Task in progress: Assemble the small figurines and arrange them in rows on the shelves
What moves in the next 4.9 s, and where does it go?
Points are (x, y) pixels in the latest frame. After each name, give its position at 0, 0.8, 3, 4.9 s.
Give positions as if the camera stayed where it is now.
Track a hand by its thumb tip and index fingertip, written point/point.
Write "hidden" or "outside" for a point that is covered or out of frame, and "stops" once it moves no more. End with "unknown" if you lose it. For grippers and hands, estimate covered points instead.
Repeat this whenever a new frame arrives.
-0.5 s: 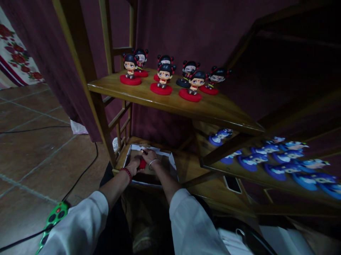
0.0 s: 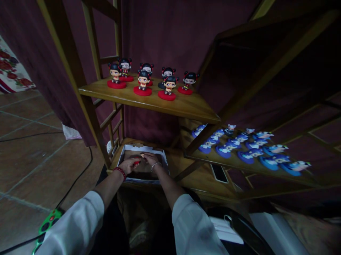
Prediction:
small black-haired figurine: (143, 156) (149, 159) (156, 159) hidden
round red figurine base: (137, 163) (141, 159) (151, 162) hidden
left hand: (140, 159)/(139, 159) (139, 158)/(140, 155) (151, 161)/(152, 159) unknown
right hand: (143, 155)/(141, 155) (148, 158)/(148, 157) (153, 161)/(152, 159) (146, 167)/(145, 167)

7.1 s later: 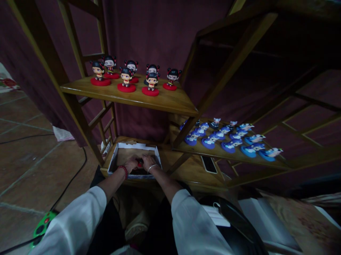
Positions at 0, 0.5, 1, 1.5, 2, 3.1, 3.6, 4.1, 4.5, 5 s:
small black-haired figurine: (140, 161) (140, 159) (138, 154) (138, 153) (140, 154) (168, 96) (175, 83) (174, 86) (176, 85) (179, 83)
round red figurine base: (139, 166) (138, 163) (136, 160) (137, 160) (139, 160) (165, 112) (172, 97) (172, 97) (174, 98) (178, 95)
left hand: (139, 163)/(141, 162) (139, 160)/(141, 158) (138, 158)/(138, 155) (136, 160)/(134, 156) (136, 164)/(137, 157) (165, 120)/(163, 107) (174, 100)/(168, 93) (171, 106)/(168, 97) (165, 127)/(177, 110) (174, 121)/(177, 101)
right hand: (141, 164)/(139, 160) (141, 160)/(139, 158) (140, 161)/(139, 152) (138, 162)/(138, 154) (141, 166)/(141, 154) (167, 118)/(169, 96) (173, 102)/(201, 53) (171, 102)/(184, 64) (182, 104)/(188, 81) (188, 120)/(178, 100)

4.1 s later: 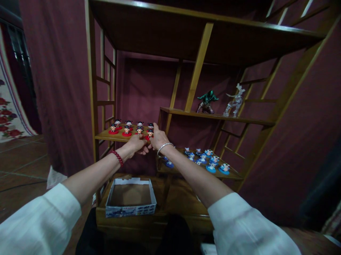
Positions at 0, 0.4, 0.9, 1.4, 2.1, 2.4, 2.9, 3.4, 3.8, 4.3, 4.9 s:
left hand: (149, 142)/(148, 138) (145, 150)/(150, 143) (149, 147)/(150, 139) (146, 146)/(149, 140) (118, 143)/(120, 136) (122, 140)/(123, 134) (120, 139)/(122, 134) (119, 140)/(122, 134) (134, 143)/(137, 137) stops
right hand: (148, 140)/(153, 124) (153, 141)/(155, 131) (156, 147)/(152, 139) (154, 146)/(150, 138) (130, 139)/(125, 140) (129, 139)/(125, 141) (128, 138)/(124, 140) (135, 140)/(128, 141) (141, 141)/(136, 144) stops

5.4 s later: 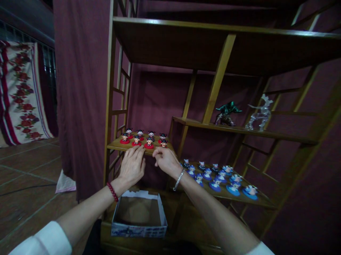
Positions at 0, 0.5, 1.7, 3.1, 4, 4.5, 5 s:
left hand: (143, 159)/(147, 149) (147, 162)/(153, 151) (159, 160)/(163, 151) (153, 162)/(160, 153) (127, 147)/(129, 141) (132, 145)/(131, 142) (131, 146)/(131, 143)
right hand: (157, 156)/(152, 157) (167, 160)/(162, 162) (169, 159)/(163, 158) (171, 160)/(166, 159) (159, 179)/(151, 182) (162, 180)/(155, 185) (163, 181)/(156, 187)

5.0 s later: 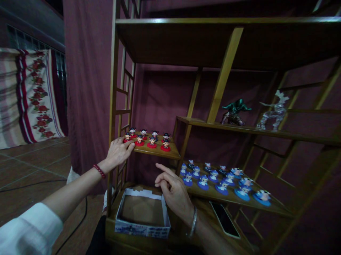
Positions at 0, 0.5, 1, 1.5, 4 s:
left hand: (134, 145)/(134, 142) (130, 152)/(132, 145) (146, 202)/(154, 195) (166, 212)/(177, 209) (156, 197)/(165, 197)
right hand: (165, 181)/(157, 187) (164, 185)/(156, 190) (158, 209)/(150, 211) (179, 241)/(173, 241) unknown

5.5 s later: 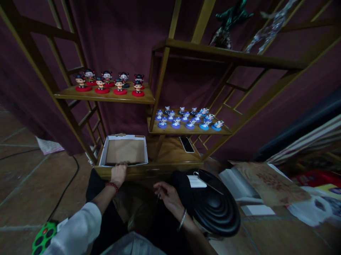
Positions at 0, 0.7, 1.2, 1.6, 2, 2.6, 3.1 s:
right hand: (158, 187)/(154, 187) (158, 182)/(154, 184) (165, 170)/(162, 171) (180, 166)/(178, 164) (192, 175)/(190, 169) (191, 153)/(197, 148) (187, 155)/(196, 151)

